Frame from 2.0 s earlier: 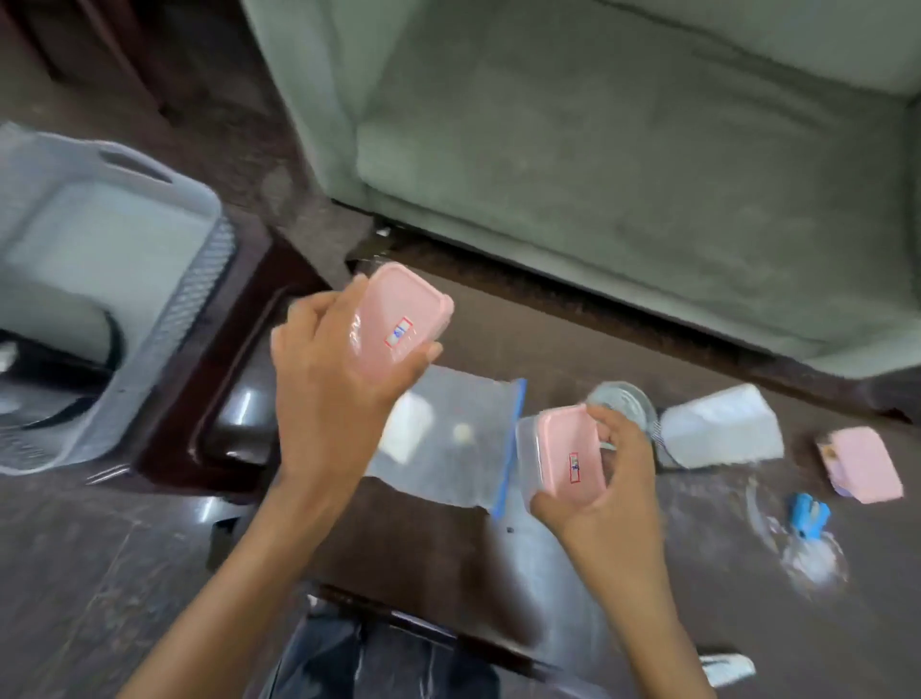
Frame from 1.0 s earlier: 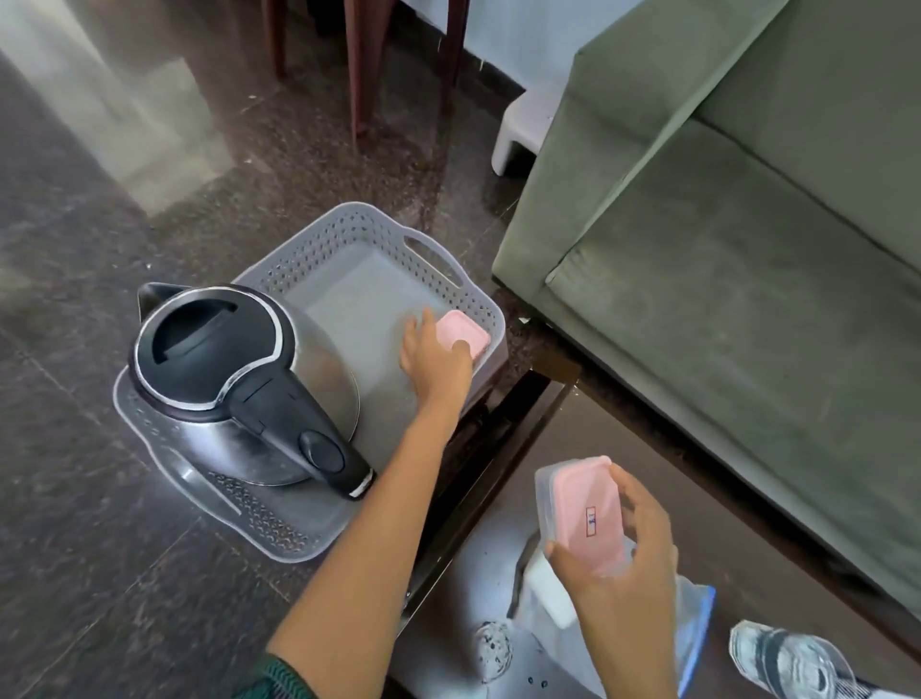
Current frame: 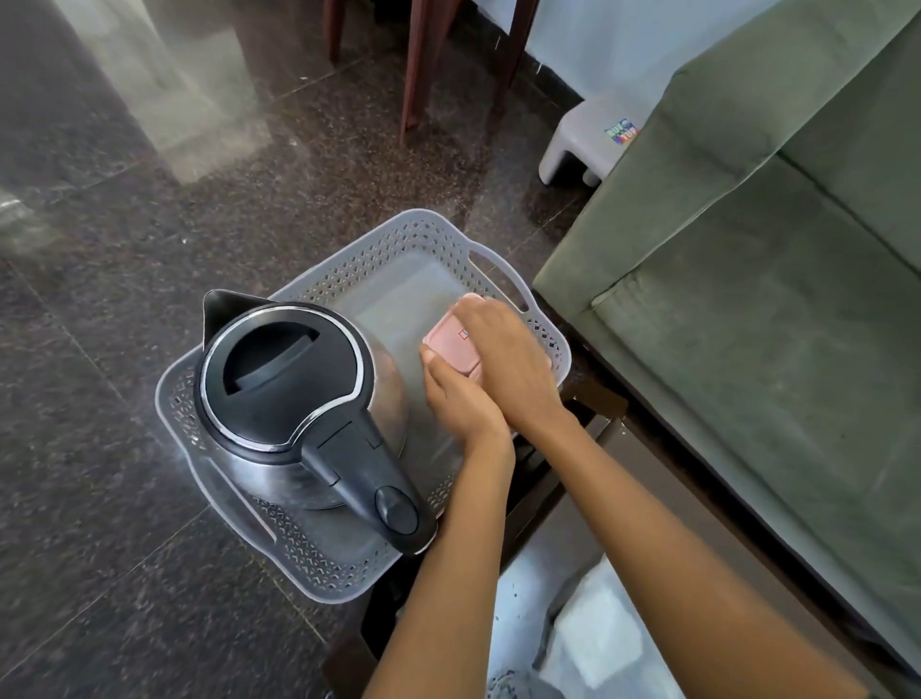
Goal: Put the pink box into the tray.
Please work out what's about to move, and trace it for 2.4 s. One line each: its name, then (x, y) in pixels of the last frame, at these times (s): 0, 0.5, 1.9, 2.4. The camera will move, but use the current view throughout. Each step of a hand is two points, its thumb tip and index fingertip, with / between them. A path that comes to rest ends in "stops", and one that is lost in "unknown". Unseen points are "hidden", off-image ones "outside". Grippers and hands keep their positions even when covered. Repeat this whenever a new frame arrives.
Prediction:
left hand: (432, 355)/(451, 346) (439, 350)/(428, 333) outside outside
right hand: (450, 352)/(455, 323) (513, 372)/(511, 365) outside outside

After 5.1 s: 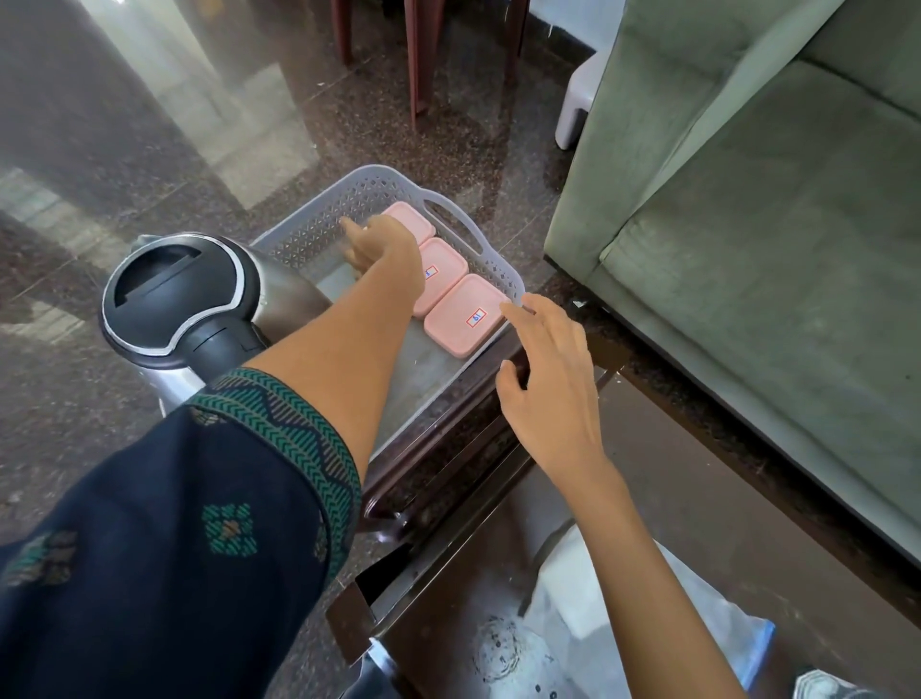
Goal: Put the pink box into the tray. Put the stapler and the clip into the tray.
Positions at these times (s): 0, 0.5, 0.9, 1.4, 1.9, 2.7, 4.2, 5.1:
pink lidded box: (407, 222) (392, 234) stops
yellow and silver stapler: hidden hidden hidden outside outside outside (616, 500) (358, 409)
small blue stapler-like clip: hidden hidden hidden outside outside outside (735, 548) (488, 381)
left hand: (363, 231)/(340, 228) (394, 285)/(379, 282) (501, 309)/(501, 263) outside outside outside (611, 487)/(616, 443) (372, 353)/(384, 338)
right hand: (508, 362)/(503, 308) (503, 395)/(496, 324) (551, 439)/(557, 353) outside outside outside (669, 462)/(669, 466) (436, 347)/(430, 331)

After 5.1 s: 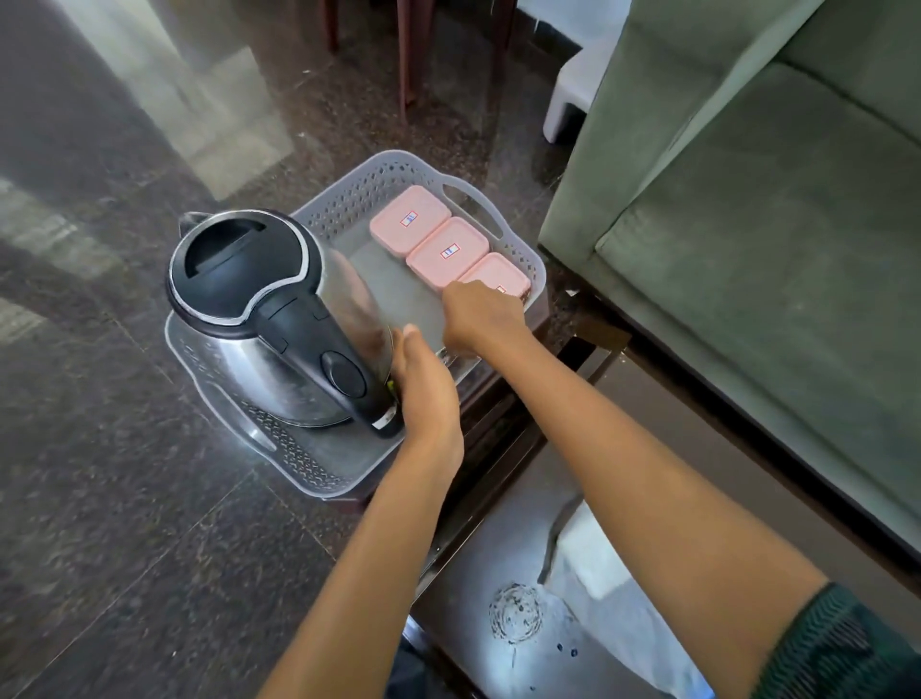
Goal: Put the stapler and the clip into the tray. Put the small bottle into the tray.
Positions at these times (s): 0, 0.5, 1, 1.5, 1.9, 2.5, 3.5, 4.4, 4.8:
yellow and silver stapler: (393, 385) (401, 383) (408, 382) stops
small blue stapler-like clip: (527, 351) (439, 301) (424, 328) (416, 347) stops
small purple bottle: outside outside outside outside outside outside (727, 659) (781, 665) (688, 493)
small cream bottle: (670, 595) (670, 595) (670, 595) (670, 595) (670, 595) (670, 595) hidden (754, 634) (650, 475)
clear zip bag with tissue paper: (619, 598) (619, 598) (619, 598) (619, 598) (619, 598) (619, 598) (616, 552) (618, 558) (606, 530)
left hand: (410, 329)/(415, 317) (420, 314)/(429, 312) (398, 338)/(398, 324) (424, 331)/(418, 306) (662, 480)/(682, 454) outside (647, 639)/(665, 588) (679, 682)/(668, 598) (624, 480)/(633, 445)
right hand: (463, 325)/(455, 311) (443, 286)/(418, 266) (439, 317)/(436, 317) (466, 307)/(460, 304) (704, 508)/(699, 476) outside (718, 633)/(704, 610) (742, 635)/(741, 622) (626, 466)/(640, 469)

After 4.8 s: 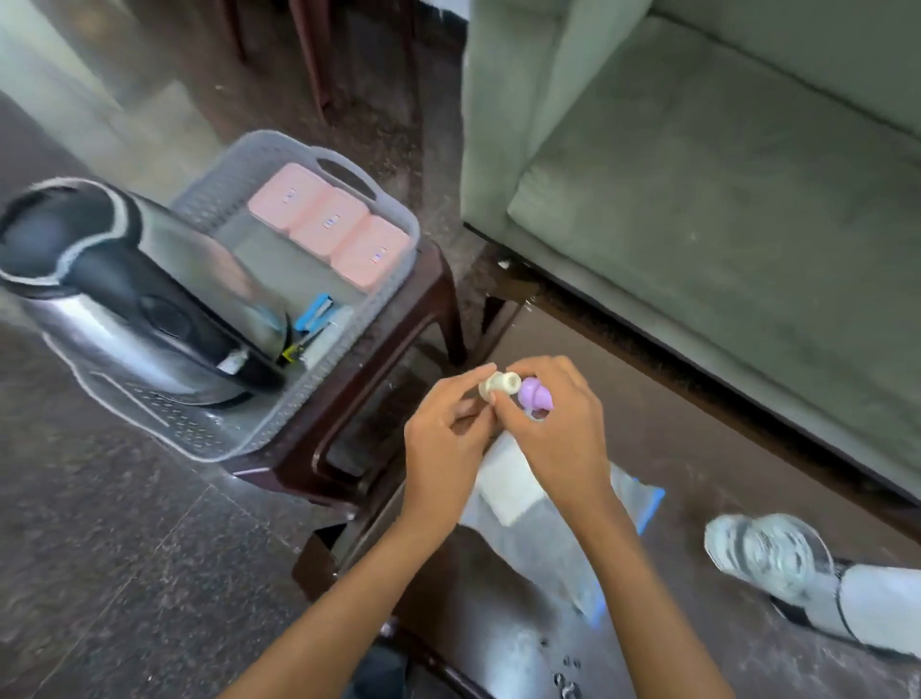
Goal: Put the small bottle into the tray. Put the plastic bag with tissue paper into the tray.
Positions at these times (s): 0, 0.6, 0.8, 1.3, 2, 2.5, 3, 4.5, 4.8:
small purple bottle: (534, 395) (262, 167) (259, 170) (251, 176) (242, 184) (253, 189) (264, 195) stops
small cream bottle: (501, 385) (262, 180) (257, 157) hidden hidden hidden (281, 180) stops
clear zip bag with tissue paper: (544, 519) (544, 519) (544, 519) (544, 519) (544, 519) (544, 519) (544, 519) (663, 626) (778, 669)
left hand: (497, 403)/(495, 366) (298, 285)/(267, 267) (269, 251)/(254, 246) (252, 241)/(244, 232) (238, 237)/(239, 227) (241, 237)/(241, 224) (402, 286)/(404, 245) (729, 603)/(694, 582) (789, 607)/(767, 597)
right hand: (494, 388)/(504, 387) (257, 181)/(270, 180) (258, 153)/(273, 155) (271, 162)/(282, 164) (252, 182)/(250, 179) (239, 183)/(251, 171) (443, 238)/(435, 242) outside outside

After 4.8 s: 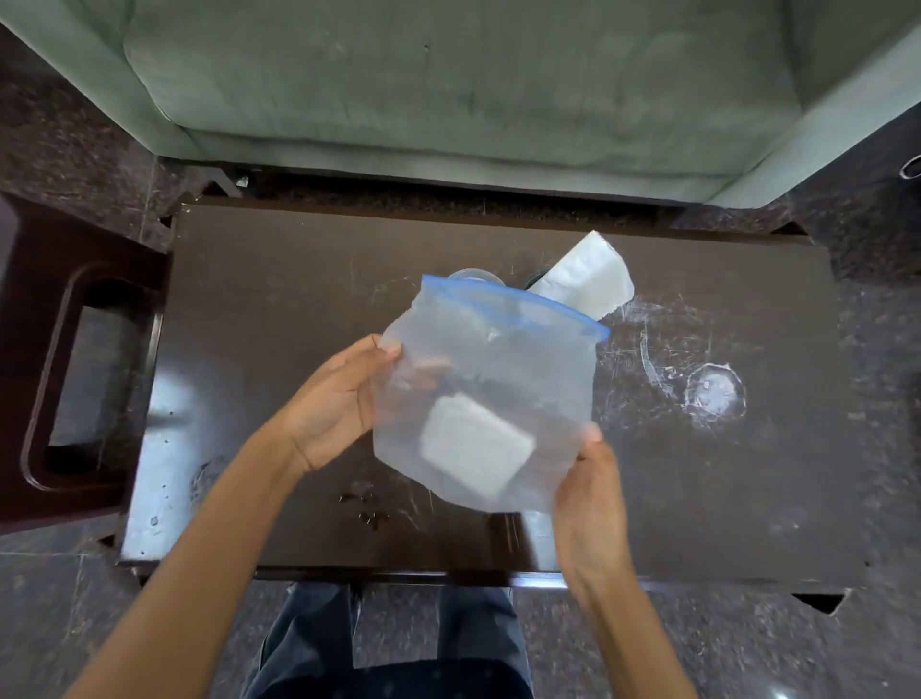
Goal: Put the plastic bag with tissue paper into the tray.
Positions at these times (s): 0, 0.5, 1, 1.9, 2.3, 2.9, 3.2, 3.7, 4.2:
clear zip bag with tissue paper: (485, 396) (485, 359) (484, 347) (442, 357) (428, 338) (377, 320) (313, 308) outside outside
left hand: (405, 343)/(423, 346) (381, 299)/(361, 293) (402, 295)/(409, 295) (431, 324)/(437, 225) (382, 302)/(340, 274) (378, 309)/(366, 267) (313, 282)/(300, 282) outside outside
right hand: (579, 421)/(534, 405) (565, 341)/(573, 345) (585, 302)/(594, 308) (433, 323)/(406, 246) (450, 292)/(495, 212) (437, 303)/(425, 283) (361, 261)/(371, 261) (16, 165)/outside outside

